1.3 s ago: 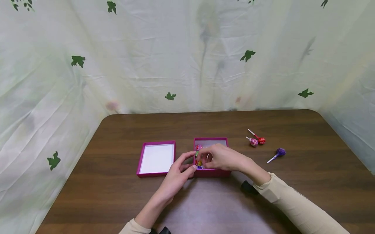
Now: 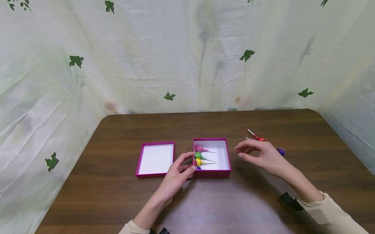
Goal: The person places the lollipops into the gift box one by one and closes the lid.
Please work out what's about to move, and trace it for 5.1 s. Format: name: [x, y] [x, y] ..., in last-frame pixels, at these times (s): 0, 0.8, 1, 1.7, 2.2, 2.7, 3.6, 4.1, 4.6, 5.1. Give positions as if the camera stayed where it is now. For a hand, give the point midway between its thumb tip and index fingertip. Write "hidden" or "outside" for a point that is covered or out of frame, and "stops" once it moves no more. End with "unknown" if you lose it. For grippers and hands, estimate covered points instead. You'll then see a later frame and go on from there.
pink lollipop: hidden hidden hidden hidden [252, 142] [251, 149] [246, 151] [245, 148] [237, 148] [229, 149]
right hand: [232, 153] [239, 146] [239, 144] [241, 136] [242, 141] [243, 149] [239, 153] [236, 149] [230, 150] [223, 151]

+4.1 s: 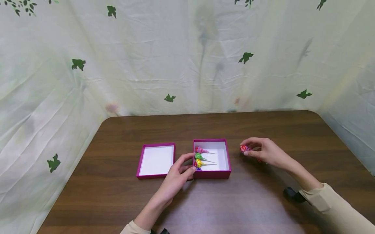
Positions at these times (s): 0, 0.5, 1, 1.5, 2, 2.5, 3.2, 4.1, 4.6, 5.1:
pink lollipop: [244, 149] [236, 149] [229, 149] [218, 148] [211, 149] [208, 150] [205, 152] stops
right hand: [236, 150] [230, 151] [223, 152] [212, 150] [205, 152] [202, 153] [200, 154] [201, 152] [200, 151] [206, 150]

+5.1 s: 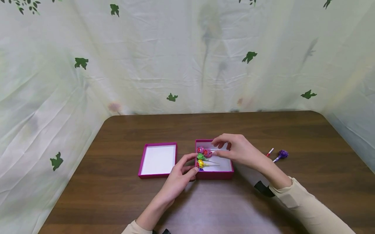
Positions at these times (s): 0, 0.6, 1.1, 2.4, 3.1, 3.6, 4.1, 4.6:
red lollipop: [268, 155] [265, 158] [263, 159] [253, 154] [230, 147] [214, 149] [210, 155] [208, 158]
right hand: [208, 150] [239, 150] [257, 155] [246, 157] [225, 149] [208, 152] [204, 158] [202, 161]

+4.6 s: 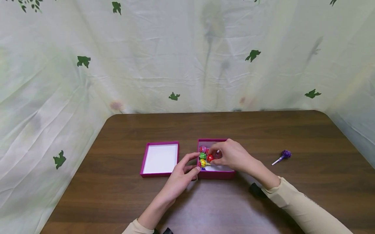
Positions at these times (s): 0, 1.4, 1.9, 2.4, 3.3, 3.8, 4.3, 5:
purple lollipop: [286, 155] [286, 155] [286, 155] [286, 155] [284, 153] [281, 152] [272, 149] [251, 146]
right hand: [204, 161] [223, 151] [249, 152] [271, 152] [274, 152] [273, 152] [266, 151] [246, 148]

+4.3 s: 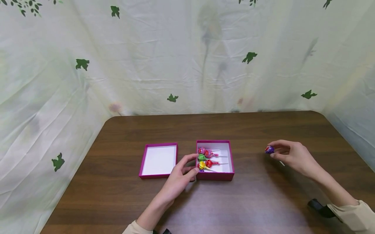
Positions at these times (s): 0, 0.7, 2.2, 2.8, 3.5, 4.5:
purple lollipop: [270, 150] [249, 147] [209, 167] stops
right hand: [264, 151] [243, 149] [206, 168] [207, 168] [207, 169] [205, 162]

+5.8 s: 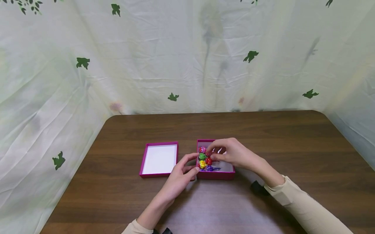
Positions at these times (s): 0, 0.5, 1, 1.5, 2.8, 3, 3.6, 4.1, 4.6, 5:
magenta gift box lid: [159, 159] [159, 159] [159, 159] [159, 159] [148, 159] [151, 154] [178, 145] [202, 141] [217, 145] [217, 147]
left hand: [194, 160] [190, 159] [151, 151] [133, 158] [126, 162] [127, 158] [151, 146] [176, 143] [189, 144] [192, 145]
right hand: [204, 157] [203, 158] [172, 171] [163, 165] [161, 166] [167, 161] [195, 145] [219, 140] [233, 142] [232, 143]

